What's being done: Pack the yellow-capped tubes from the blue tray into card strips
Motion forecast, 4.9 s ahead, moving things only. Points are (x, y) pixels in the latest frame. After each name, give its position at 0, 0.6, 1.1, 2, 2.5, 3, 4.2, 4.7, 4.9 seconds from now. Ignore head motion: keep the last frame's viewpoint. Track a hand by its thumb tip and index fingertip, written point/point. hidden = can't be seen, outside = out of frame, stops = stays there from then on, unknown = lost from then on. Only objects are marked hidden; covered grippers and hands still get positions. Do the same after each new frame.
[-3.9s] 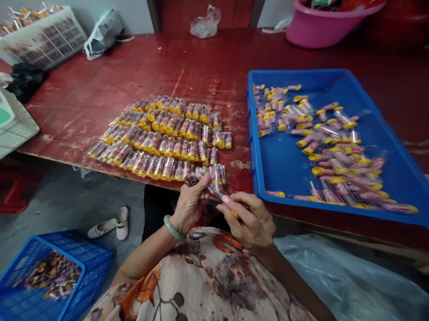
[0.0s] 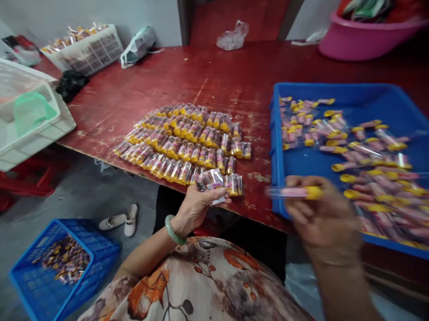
stack of printed card sleeves: (210, 183) (208, 189) (207, 187) (210, 196) (217, 203) (218, 205) (147, 151) (167, 97) (165, 96)
yellow-capped pink tube: hidden (238, 222) (250, 219) (234, 212) (235, 206) (237, 207) (159, 142) hidden hidden
left hand: (229, 188)/(223, 187) (224, 191)/(220, 191) (224, 188)/(221, 185) (227, 199)/(223, 196) (238, 212)/(235, 204) (241, 214)/(237, 206) (172, 147)/(171, 154) (174, 106)/(165, 107) (172, 103)/(167, 107)

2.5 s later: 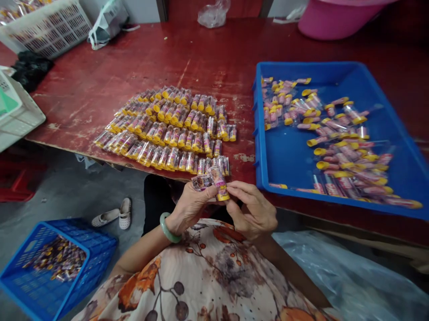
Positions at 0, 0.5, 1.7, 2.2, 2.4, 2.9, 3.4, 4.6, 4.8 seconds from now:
stack of printed card sleeves: (202, 182) (204, 184) (125, 136) (144, 79) (142, 78) (186, 136) (213, 160) (211, 169) (210, 170)
yellow-capped pink tube: (219, 183) (220, 184) (138, 126) hidden hidden hidden hidden hidden hidden
yellow-capped pink tube: hidden hidden hidden hidden hidden (320, 130) (235, 184) (245, 192) (241, 191)
left hand: (221, 187)/(219, 182) (224, 189)/(221, 184) (153, 130)/(153, 139) (153, 90)/(143, 90) (151, 86)/(146, 90) (196, 135)/(196, 133) (232, 166)/(225, 161) (226, 167)/(219, 166) (225, 169)/(220, 168)
right hand: (229, 197)/(226, 189) (230, 197)/(224, 192) (233, 197)/(232, 195) (260, 190)/(254, 191) (311, 158)/(304, 160) (305, 129)/(309, 135) (229, 173)/(231, 181) (239, 194)/(250, 188) (234, 194)/(245, 188)

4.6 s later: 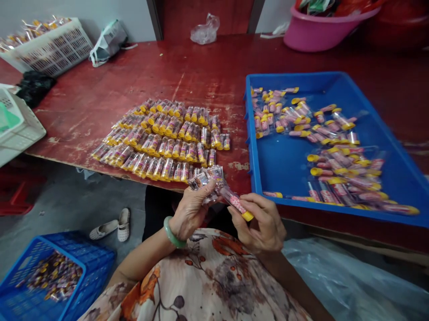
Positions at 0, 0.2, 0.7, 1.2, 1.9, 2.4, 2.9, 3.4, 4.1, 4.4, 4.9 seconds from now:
stack of printed card sleeves: (203, 181) (202, 182) (203, 185) (204, 189) (210, 200) (210, 201) (208, 201) (206, 200) (202, 201) (164, 181) (145, 94)
yellow-capped pink tube: (237, 204) (233, 204) (226, 201) (221, 190) (228, 198) (226, 199) (225, 198) (223, 196) (217, 198) (179, 176) hidden
left hand: (217, 180)/(212, 178) (217, 182)/(213, 180) (221, 189)/(215, 187) (223, 194)/(219, 188) (235, 211)/(231, 201) (233, 213)/(229, 204) (228, 212)/(227, 203) (224, 207)/(223, 200) (220, 210)/(221, 202) (179, 180)/(182, 185) (150, 102)/(146, 99)
right hand: (232, 206)/(240, 202) (226, 207)/(236, 201) (220, 204)/(223, 200) (231, 210)/(230, 200) (239, 210)/(234, 210) (237, 212)/(230, 214) (232, 212)/(226, 211) (229, 212)/(225, 213) (224, 213)/(218, 208) (222, 213)/(215, 214) (245, 214)/(240, 214)

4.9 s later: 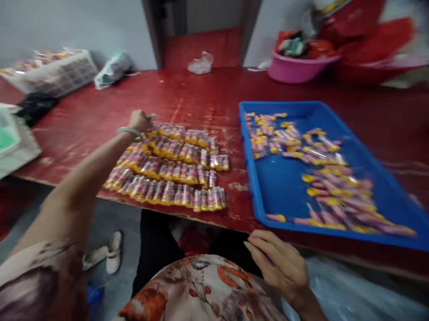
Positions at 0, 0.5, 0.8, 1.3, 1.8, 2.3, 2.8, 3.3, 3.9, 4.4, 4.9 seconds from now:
stack of printed card sleeves: (150, 119) (180, 155) (218, 199) (227, 206) (220, 205) (216, 204) (214, 207) (214, 211) (223, 220) (224, 225) (223, 226)
yellow-capped pink tube: hidden hidden hidden (241, 241) (243, 231) (258, 235) (254, 235) (241, 234) (241, 223) (243, 227) (242, 227)
left hand: (154, 125)/(151, 124) (190, 159)/(191, 159) (234, 204)/(229, 199) (244, 213)/(236, 204) (233, 209)/(227, 199) (232, 208)/(225, 202) (233, 211)/(226, 207) (236, 219)/(229, 213) (246, 234)/(244, 225) (247, 241)/(243, 227) (248, 242)/(244, 231)
right hand: (253, 244)/(248, 245) (319, 177)/(314, 180) (299, 171)/(301, 177) (243, 222)/(242, 223) (249, 218)/(244, 219) (270, 241)/(267, 232) (261, 246)/(267, 237) (239, 248)/(252, 243) (253, 240)/(252, 234) (253, 244)/(251, 244) (252, 242)/(248, 245)

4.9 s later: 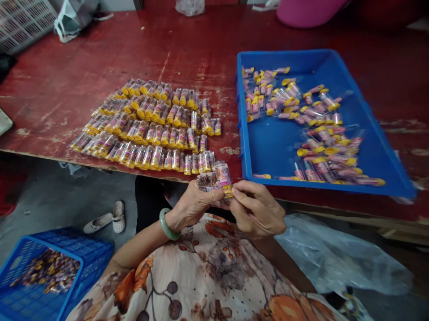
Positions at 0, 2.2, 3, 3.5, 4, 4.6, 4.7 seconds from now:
stack of printed card sleeves: (206, 181) (114, 87) (209, 159) (207, 167) (201, 167) (198, 173) (198, 173)
yellow-capped pink tube: hidden hidden (254, 186) (228, 235) (242, 191) (230, 190) (225, 187)
left hand: (228, 191)/(227, 184) (138, 113)/(136, 101) (223, 161)/(217, 156) (215, 164)/(211, 161) (214, 164)/(212, 162) (214, 170)/(209, 169) (215, 172)/(210, 172)
right hand: (233, 193)/(228, 193) (281, 137)/(287, 130) (262, 167)/(253, 173) (227, 241)/(222, 234) (242, 195)/(250, 184) (223, 196)/(238, 189) (219, 193)/(234, 187)

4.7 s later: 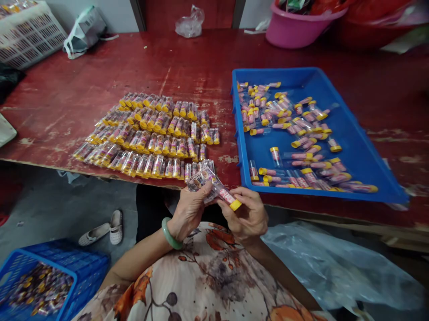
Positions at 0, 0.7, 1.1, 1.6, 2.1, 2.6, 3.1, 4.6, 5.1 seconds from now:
stack of printed card sleeves: (199, 182) (201, 187) (203, 190) (205, 194) (203, 195) (200, 195) (200, 198) hidden (196, 167)
yellow-capped pink tube: (226, 195) (219, 189) (221, 189) (222, 192) (221, 194) (218, 194) (217, 197) hidden hidden
left hand: (216, 181)/(210, 180) (220, 194)/(216, 186) (223, 198)/(219, 190) (223, 203)/(223, 195) (223, 207)/(224, 196) (218, 203)/(220, 196) (219, 209)/(220, 200) unknown
right hand: (220, 201)/(234, 196) (229, 203)/(225, 199) (231, 203)/(226, 207) (230, 206)/(229, 211) (230, 208)/(228, 211) (225, 208)/(225, 208) (226, 212)/(223, 210) (265, 169)/(263, 172) (285, 150)/(280, 149)

